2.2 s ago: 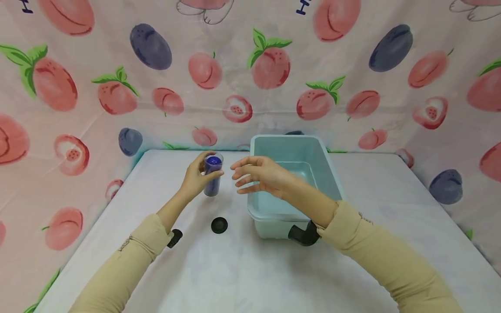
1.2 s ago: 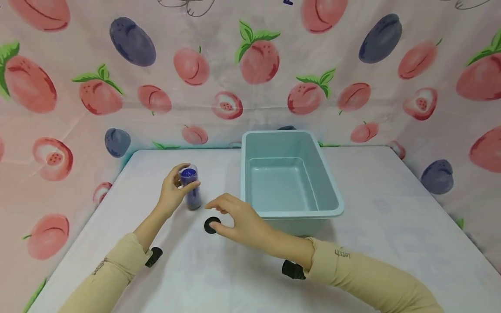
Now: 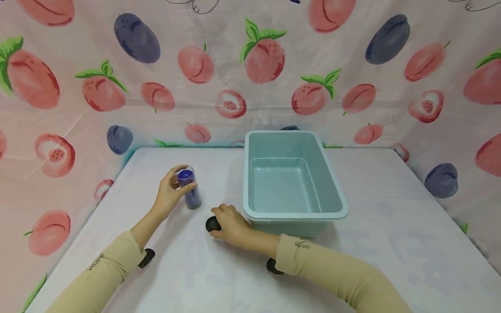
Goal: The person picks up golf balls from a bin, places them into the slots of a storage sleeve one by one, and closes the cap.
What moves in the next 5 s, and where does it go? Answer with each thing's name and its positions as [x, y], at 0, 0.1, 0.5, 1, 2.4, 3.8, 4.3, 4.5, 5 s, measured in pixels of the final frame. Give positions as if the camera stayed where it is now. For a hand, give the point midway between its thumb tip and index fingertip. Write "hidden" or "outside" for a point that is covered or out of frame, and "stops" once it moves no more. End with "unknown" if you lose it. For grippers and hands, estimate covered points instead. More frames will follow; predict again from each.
round black cap: [214, 224] [214, 225] [212, 224] [213, 224] [201, 215] [203, 201] [200, 191] [199, 186] [193, 171]
right hand: [213, 222] [213, 222] [211, 223] [215, 226] [200, 217] [200, 203] [197, 192] [194, 186] [190, 173]

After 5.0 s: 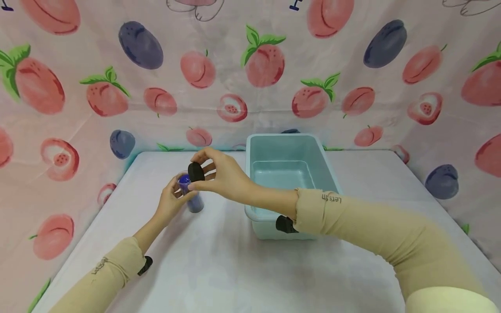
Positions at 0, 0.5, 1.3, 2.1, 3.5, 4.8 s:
round black cap: [196, 173] [185, 165] [181, 162] [182, 169] [181, 177] [185, 175]
left hand: [194, 182] [195, 182] [194, 182] [194, 182] [195, 184] [182, 186]
right hand: [193, 175] [185, 169] [180, 165] [184, 175] [185, 181] [204, 177]

